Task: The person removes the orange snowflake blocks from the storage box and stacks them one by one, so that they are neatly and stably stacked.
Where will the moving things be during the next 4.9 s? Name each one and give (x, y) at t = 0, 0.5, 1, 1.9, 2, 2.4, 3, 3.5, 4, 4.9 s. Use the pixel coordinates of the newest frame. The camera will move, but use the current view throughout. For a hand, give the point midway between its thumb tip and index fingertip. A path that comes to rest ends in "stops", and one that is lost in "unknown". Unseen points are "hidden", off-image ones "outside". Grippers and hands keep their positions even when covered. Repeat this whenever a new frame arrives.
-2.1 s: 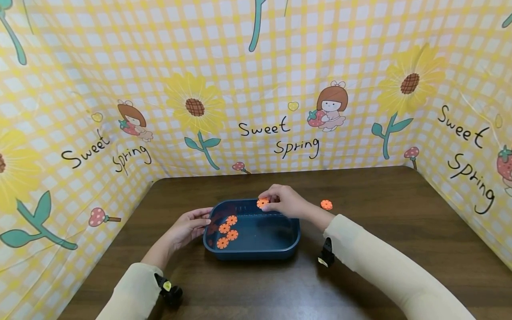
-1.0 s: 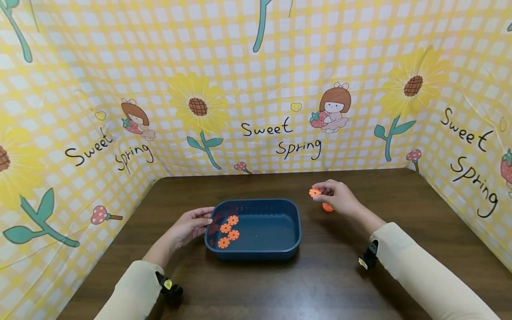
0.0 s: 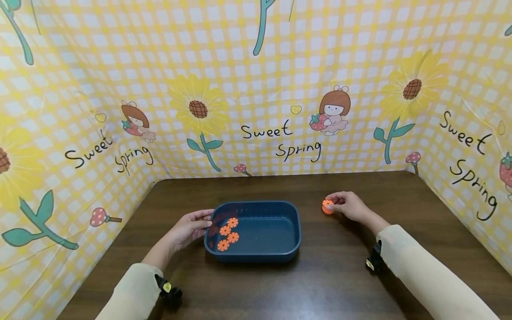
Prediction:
right hand: (317, 202) (317, 204) (317, 205) (316, 206) (317, 206) (313, 197) (283, 193) (253, 201) (230, 217) (220, 233)

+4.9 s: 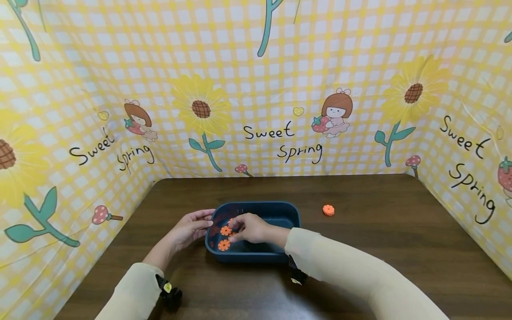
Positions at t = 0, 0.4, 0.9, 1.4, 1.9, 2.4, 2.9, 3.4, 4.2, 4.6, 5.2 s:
orange snowflake block: (233, 237) (233, 237) (234, 238) (234, 239) (236, 240) (236, 240) (236, 240) (239, 239) (247, 229) (253, 219) (269, 205)
right hand: (221, 232) (222, 234) (222, 237) (222, 238) (225, 239) (226, 240) (227, 239) (228, 238) (236, 228) (243, 219) (259, 203)

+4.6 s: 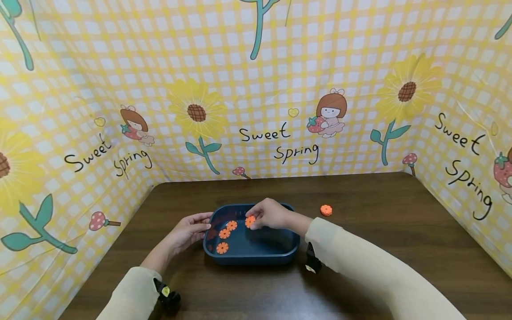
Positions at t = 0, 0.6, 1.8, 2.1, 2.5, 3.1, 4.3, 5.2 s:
orange snowflake block: (250, 221) (266, 206) (310, 197) (319, 197) (325, 201) (326, 205) stops
right hand: (240, 221) (256, 205) (301, 197) (309, 197) (315, 201) (316, 204) stops

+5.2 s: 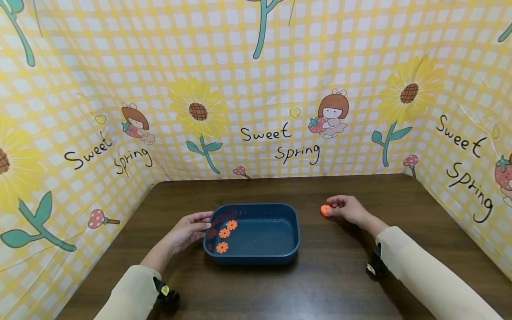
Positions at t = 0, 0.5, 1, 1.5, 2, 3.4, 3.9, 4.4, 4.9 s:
right hand: (317, 206) (313, 196) (292, 193) (265, 198) (239, 210) (211, 244) (212, 245) stops

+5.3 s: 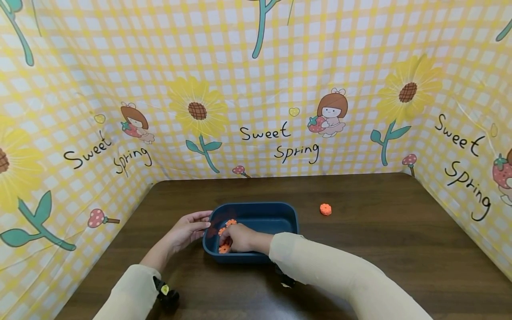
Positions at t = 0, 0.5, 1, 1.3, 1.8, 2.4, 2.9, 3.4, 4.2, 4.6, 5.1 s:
orange snowflake block: (225, 249) (224, 243) (230, 233) (235, 224) (253, 208) (282, 195) (308, 191) (324, 196) (326, 203) stops
right hand: (216, 247) (214, 243) (219, 232) (225, 223) (242, 208) (271, 195) (295, 192) (312, 197) (315, 203) stops

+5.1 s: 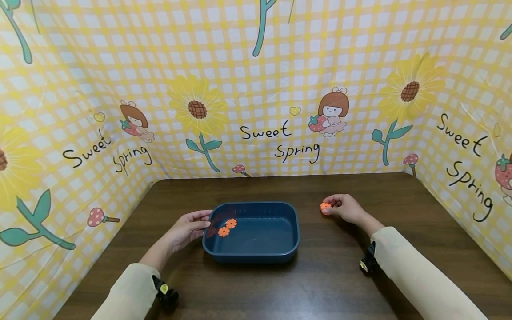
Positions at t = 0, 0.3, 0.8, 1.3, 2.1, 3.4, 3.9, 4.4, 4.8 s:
right hand: (314, 206) (314, 206) (314, 206) (316, 203) (296, 191) (232, 210) (222, 219) (220, 223) (220, 224)

